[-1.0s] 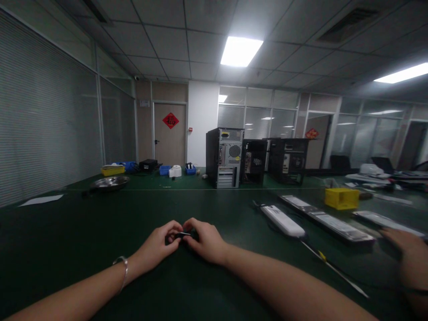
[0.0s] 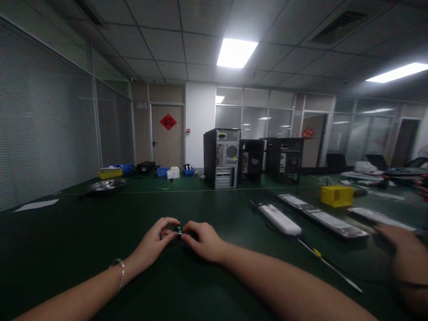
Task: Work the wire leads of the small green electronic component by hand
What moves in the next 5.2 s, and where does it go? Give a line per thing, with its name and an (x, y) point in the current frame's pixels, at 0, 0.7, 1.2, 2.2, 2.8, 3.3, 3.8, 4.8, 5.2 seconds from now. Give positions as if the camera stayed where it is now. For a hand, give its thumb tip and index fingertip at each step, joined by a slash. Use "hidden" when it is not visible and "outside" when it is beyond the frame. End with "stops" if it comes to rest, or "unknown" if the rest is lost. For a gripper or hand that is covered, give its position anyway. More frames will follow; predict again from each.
left hand: (176, 233)/(180, 224) (178, 236)/(187, 225) (178, 236)/(185, 229) (179, 234)/(185, 229) (179, 233)/(187, 230) (179, 232)/(184, 229) stops

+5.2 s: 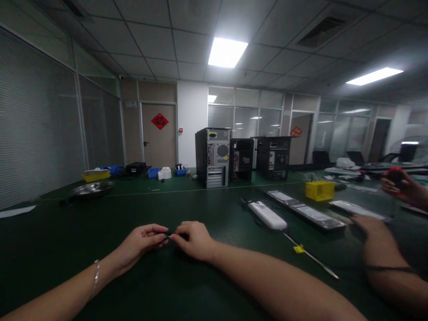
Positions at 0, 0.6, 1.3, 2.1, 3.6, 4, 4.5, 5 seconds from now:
small metal-tipped screwdriver: hidden (171, 233) (175, 231) hidden (170, 241) (170, 242) (171, 242) hidden
left hand: (166, 234)/(169, 230) (164, 230)/(166, 224) (167, 236)/(170, 226) (166, 238)/(173, 230) (164, 245)/(165, 248) (164, 246)/(163, 248) (162, 249)/(165, 247) (161, 241)/(168, 235)
right hand: (174, 238)/(175, 240) (172, 234)/(175, 239) (176, 233)/(178, 237) (174, 235)/(176, 239) (173, 245)/(171, 246) (173, 248)/(171, 249) (171, 247)/(169, 248) (173, 234)/(179, 242)

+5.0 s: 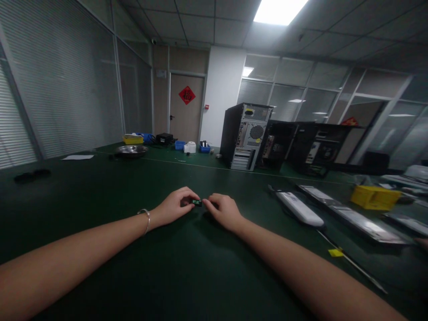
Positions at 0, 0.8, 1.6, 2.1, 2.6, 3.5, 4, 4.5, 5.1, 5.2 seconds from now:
small green circuit board: (197, 202) (198, 202) (199, 204) (197, 192) (198, 198) (200, 200) hidden hidden hidden (210, 212)
small black plastic casing: hidden hidden hidden hidden hidden hidden (196, 201) (196, 205) (196, 210) (195, 210)
left hand: (194, 205)/(200, 201) (199, 205)/(201, 199) (197, 205)/(200, 200) (197, 198)/(197, 191) (198, 203)/(202, 195) (199, 205)/(203, 198) (198, 199)/(203, 194) (203, 213)/(207, 214) (206, 224)/(203, 211) (205, 226)/(203, 213)
right hand: (205, 201)/(208, 209) (206, 202)/(209, 208) (204, 205)/(206, 211) (206, 200)/(207, 206) (206, 202)/(208, 207) (205, 202)/(205, 208) (208, 197)/(208, 203) (208, 199)/(207, 204) (214, 212)/(206, 206) (217, 217)/(207, 208)

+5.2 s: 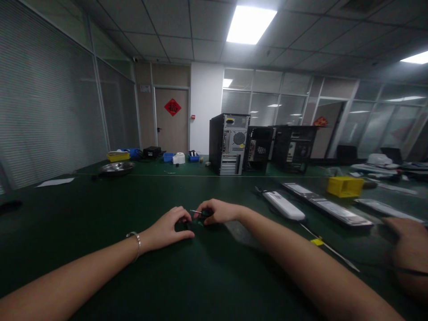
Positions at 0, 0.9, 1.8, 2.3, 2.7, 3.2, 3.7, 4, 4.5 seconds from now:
small green circuit board: (199, 222) (194, 213) (189, 216) (189, 216) (188, 215) (186, 214) (186, 215) (188, 213) (184, 207)
small black plastic casing: (184, 223) (188, 215) (185, 217) (184, 215) (183, 216) (179, 217) (179, 218) (181, 215) (176, 210)
small metal-tipped screwdriver: (200, 212) (201, 212) (195, 216) (194, 215) (195, 213) (194, 215) (194, 215) (194, 211) (195, 204)
left hand: (194, 237)/(193, 224) (189, 224)/(191, 211) (189, 226)/(191, 213) (189, 221)/(191, 213) (187, 222)/(193, 210) (186, 223)/(192, 209) (186, 223)/(192, 210) (188, 220)/(192, 209) (185, 210)/(189, 207)
right hand: (207, 226)/(196, 218) (195, 217)/(194, 209) (192, 221)/(192, 215) (189, 223)/(189, 216) (191, 219)/(191, 211) (193, 222)/(188, 213) (192, 222)/(188, 214) (192, 215)/(190, 209) (196, 206)/(196, 213)

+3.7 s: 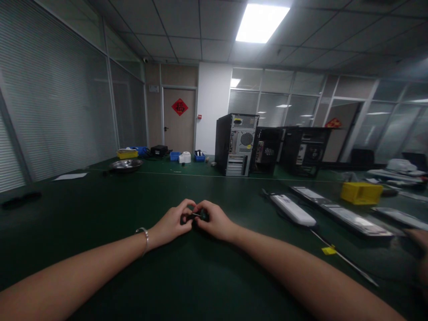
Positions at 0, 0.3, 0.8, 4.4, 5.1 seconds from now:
small green circuit board: (193, 214) (194, 212) (191, 206) (181, 216) (182, 212)
small black plastic casing: (185, 217) (187, 214) (183, 208) (176, 215) (175, 213)
small metal-tipped screwdriver: (200, 215) (201, 210) (202, 204) (170, 226) (192, 214)
left hand: (192, 222)/(198, 210) (195, 220)/(198, 209) (191, 209)/(195, 206) (185, 222)/(188, 216) (186, 216)/(188, 213)
right hand: (198, 221)/(195, 213) (198, 214)/(197, 208) (202, 205)/(202, 213) (168, 210)/(163, 233) (195, 215)/(196, 220)

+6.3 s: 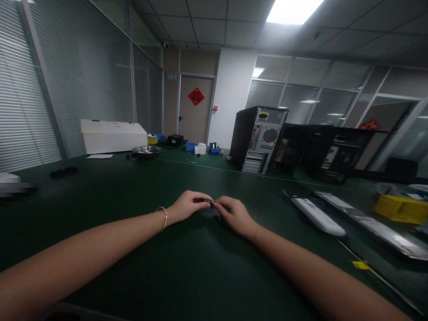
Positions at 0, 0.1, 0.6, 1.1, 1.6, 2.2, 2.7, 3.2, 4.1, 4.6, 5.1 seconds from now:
small green circuit board: (209, 202) (209, 203) (207, 201) (211, 203) (209, 199) (212, 200) (213, 207) (214, 214) (219, 202) (214, 204) (214, 205)
small black plastic casing: hidden hidden hidden hidden hidden hidden hidden (209, 215) (210, 202) stops
small metal-tipped screwdriver: hidden hidden hidden hidden (215, 201) (216, 199) (218, 198) (222, 204) (227, 203) (223, 205) (223, 207)
left hand: (210, 206)/(215, 202) (210, 205)/(214, 201) (211, 204)/(215, 199) (212, 208)/(215, 200) (212, 204)/(214, 197) (212, 203)/(214, 197) (213, 213)/(216, 217) (211, 205)/(214, 207) (211, 211)/(215, 197) (212, 215)/(216, 201) (213, 211)/(218, 201)
right hand: (217, 205)/(213, 209) (217, 205)/(213, 208) (216, 205)/(212, 209) (216, 204)/(212, 207) (218, 205)/(215, 208) (218, 204)/(214, 207) (220, 201)/(217, 205) (219, 211)/(214, 208) (217, 209)/(219, 201) (213, 210)/(215, 202) (213, 211)/(214, 204)

